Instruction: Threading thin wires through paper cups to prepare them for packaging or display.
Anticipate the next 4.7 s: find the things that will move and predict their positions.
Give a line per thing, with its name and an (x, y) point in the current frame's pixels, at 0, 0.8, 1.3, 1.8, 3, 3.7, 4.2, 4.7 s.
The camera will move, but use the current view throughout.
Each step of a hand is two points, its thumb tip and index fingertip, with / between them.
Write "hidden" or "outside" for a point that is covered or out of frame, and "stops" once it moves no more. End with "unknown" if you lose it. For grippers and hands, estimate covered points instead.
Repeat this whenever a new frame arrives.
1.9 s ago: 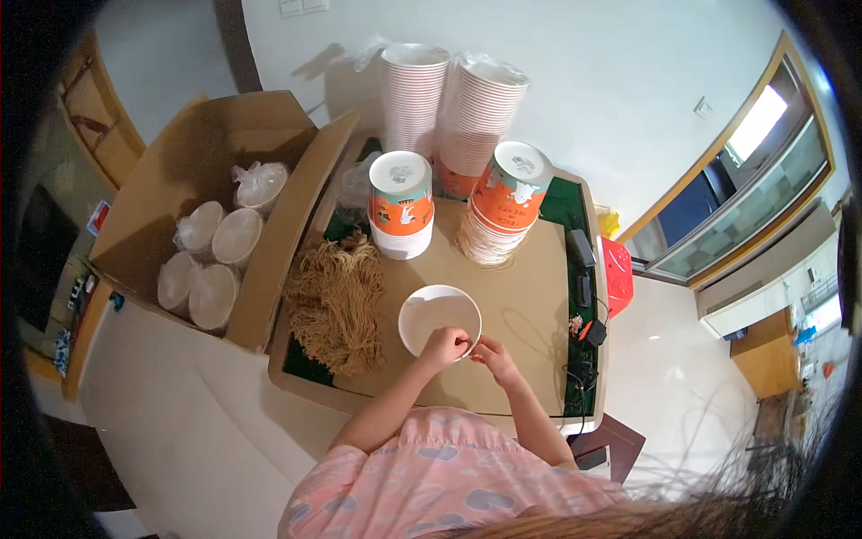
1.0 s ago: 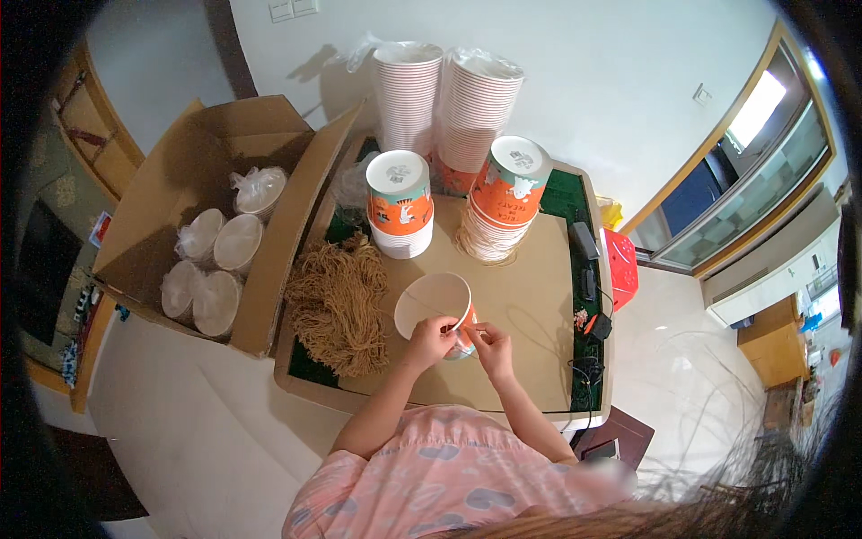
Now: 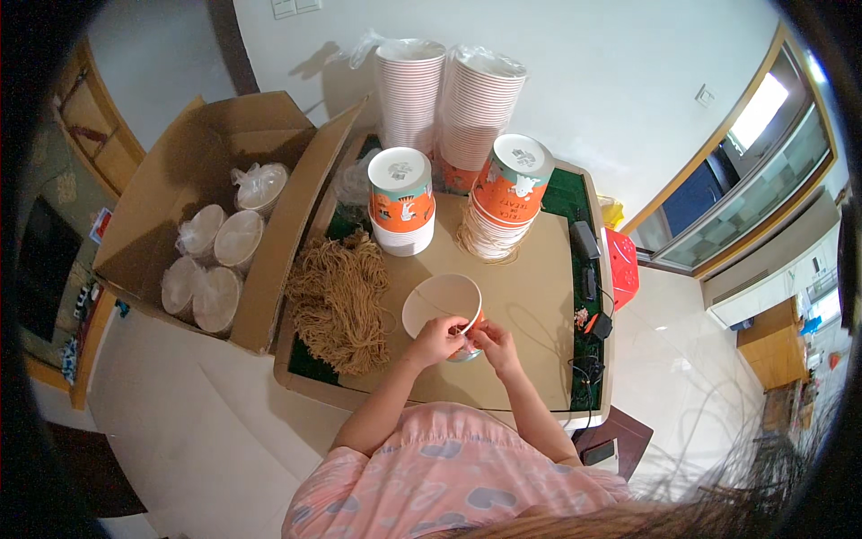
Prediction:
piece of tan twine: (439, 310) (476, 331) (485, 321) (473, 324) (470, 323) (461, 319) (471, 324) (470, 326)
left hand: (462, 336)/(468, 324) (467, 332)/(466, 330) (474, 330)/(473, 328) (472, 328)/(466, 328) (468, 324)/(459, 313) (452, 324)/(448, 317) (468, 331)/(465, 327) (472, 337)/(466, 335)
right hand: (475, 332)/(471, 331) (483, 333)/(486, 328) (495, 313)/(494, 311) (483, 321)/(482, 317) (478, 323)/(478, 321) stops

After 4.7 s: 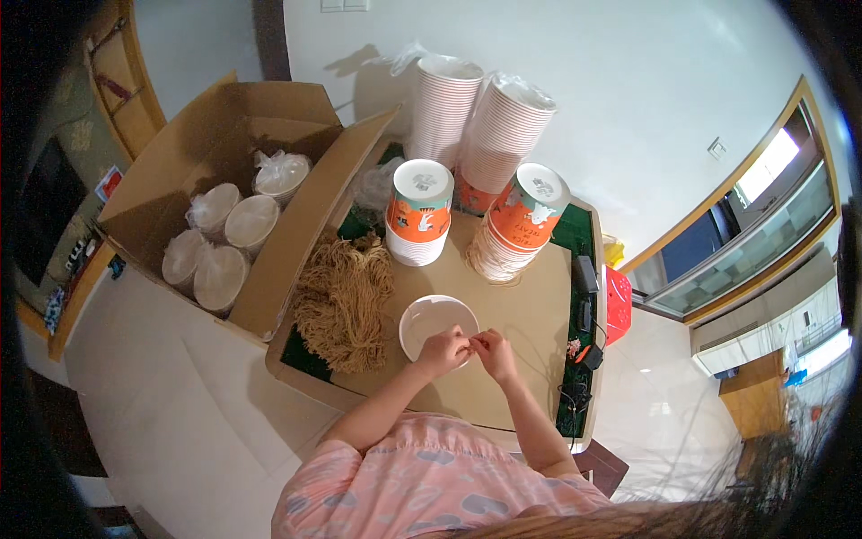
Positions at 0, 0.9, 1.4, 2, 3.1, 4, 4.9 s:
left hand: (471, 352)/(465, 349) (463, 340)/(464, 341) (462, 343)/(461, 341) (461, 341)/(461, 338) (459, 341)/(460, 341) (457, 338)/(455, 336) (475, 341)/(472, 344)

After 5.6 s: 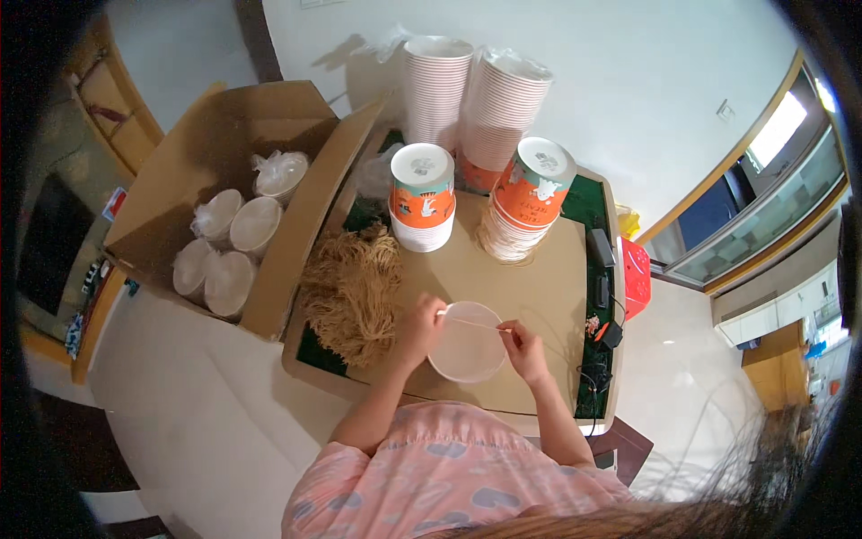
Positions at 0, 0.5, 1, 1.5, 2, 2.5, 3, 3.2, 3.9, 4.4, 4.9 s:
orange and teal paper cup: (467, 342) (466, 355) (464, 356) (459, 357) (450, 349) (463, 340) (459, 343) (453, 329) (488, 308) (494, 321) (485, 320)
piece of tan twine: (471, 322) (469, 320) (421, 348) (426, 335) hidden hidden hidden hidden (477, 290) (490, 296) (493, 307)
left hand: (442, 315)/(439, 307) (430, 317)/(435, 323) (428, 328)/(426, 336) (431, 337)/(426, 336) (418, 330)/(413, 335) (433, 322)/(428, 324) (433, 348)/(416, 326) (417, 338)/(408, 329) (457, 298)/(461, 297) (468, 296)/(474, 299) (462, 311)/(461, 311)
right hand: (502, 333)/(502, 329) (503, 330)/(504, 324) (521, 341)/(520, 327) (500, 344)/(498, 317) (506, 362)/(498, 336) (533, 375)/(530, 347) (514, 376)/(521, 352) (527, 350)/(541, 332) (519, 291)/(524, 268) (515, 302)/(514, 298) (527, 306)/(525, 303)

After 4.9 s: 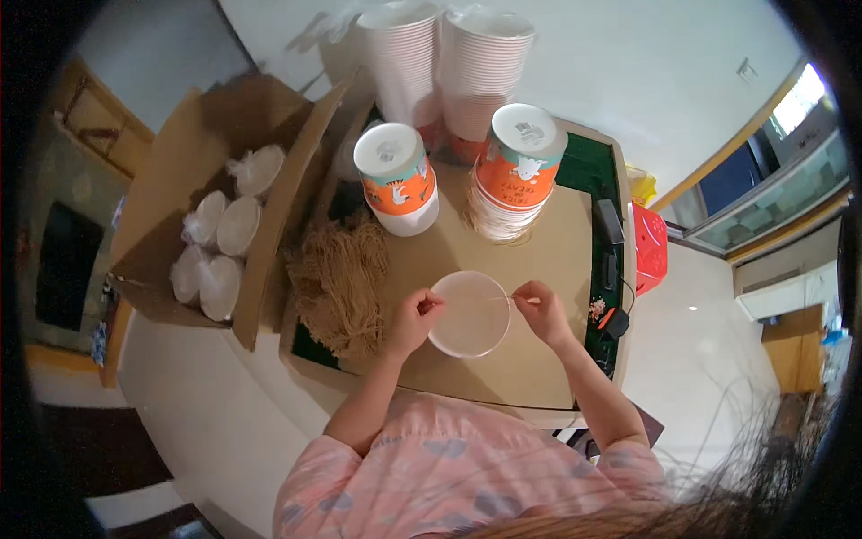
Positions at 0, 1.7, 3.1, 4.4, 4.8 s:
orange and teal paper cup: (467, 314) (468, 319) (519, 140) (518, 167) (521, 156)
piece of tan twine: (475, 299) (466, 301) (597, 163) hidden hidden
left hand: (442, 304)/(441, 304) (448, 305)/(451, 300) (434, 135)/(436, 132) (530, 139)/(531, 126) (337, 155)/(342, 152)
right hand: (514, 298)/(512, 294) (489, 310)/(486, 290) (608, 155)/(593, 125) (540, 134)/(534, 114) (467, 214)/(461, 200)

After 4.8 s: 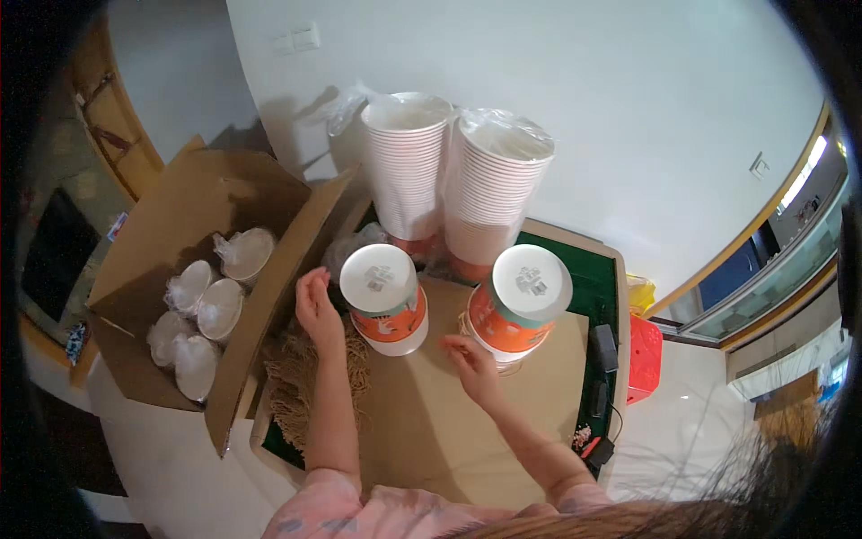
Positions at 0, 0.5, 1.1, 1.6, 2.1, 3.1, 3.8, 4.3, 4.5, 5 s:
orange and teal paper cup: (382, 291) (385, 296) (385, 280) (438, 430) stops
piece of tan twine: hidden hidden hidden hidden hidden hidden (466, 498) (461, 494) (451, 509) (449, 509)
left hand: (318, 277)/(325, 272) (343, 299)/(343, 304) (335, 285)/(337, 285) (319, 394)/(319, 393) (323, 381)/(317, 382) (423, 499)/(420, 497) (433, 516)/(430, 514) (475, 459)/(479, 443) (466, 483)/(475, 471) (465, 475)/(463, 473)
right hand: (451, 356)/(446, 339) (428, 316)/(427, 316) (429, 298)/(427, 299) (468, 465)/(467, 460) (471, 478)/(467, 468) (427, 487)/(417, 488) (494, 467)/(492, 470) (487, 455)/(480, 454) (476, 473)/(467, 473) (479, 478)/(473, 478)

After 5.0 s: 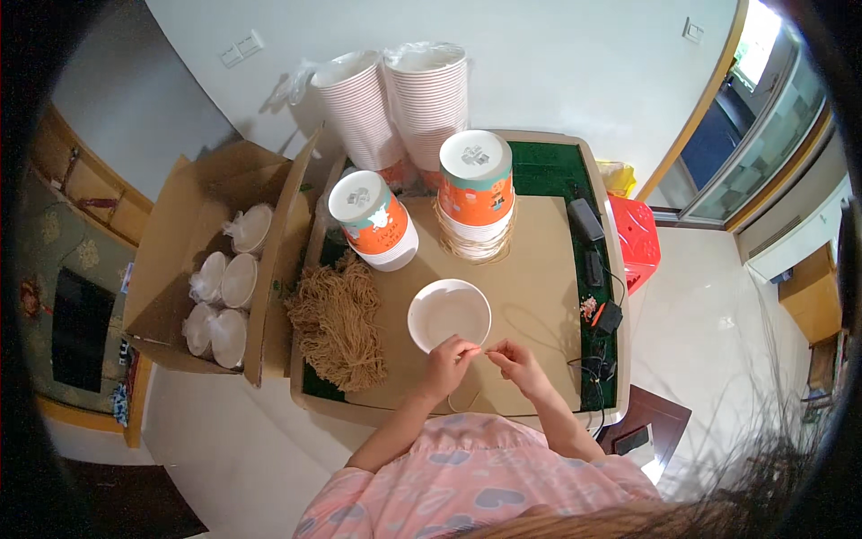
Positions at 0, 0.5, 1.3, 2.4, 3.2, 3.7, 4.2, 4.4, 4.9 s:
piece of tan twine: (471, 391) (483, 379) (480, 384) (487, 377) (480, 380) (479, 362) (467, 379) stops
left hand: (476, 350)/(474, 348) (493, 344)/(493, 337) (484, 334)/(481, 337) (466, 333)/(467, 319) (474, 336)/(476, 326) (477, 332)/(475, 330) (484, 333)/(477, 328) (492, 330)/(475, 317) (497, 331)/(482, 316)
right hand: (492, 354)/(488, 356) (502, 341)/(502, 345) (494, 345)/(496, 343) (484, 326)/(485, 324) (480, 331)/(481, 327) (497, 335)/(495, 325) (486, 331)/(481, 311) (491, 328)/(488, 312) (495, 328)/(493, 313)

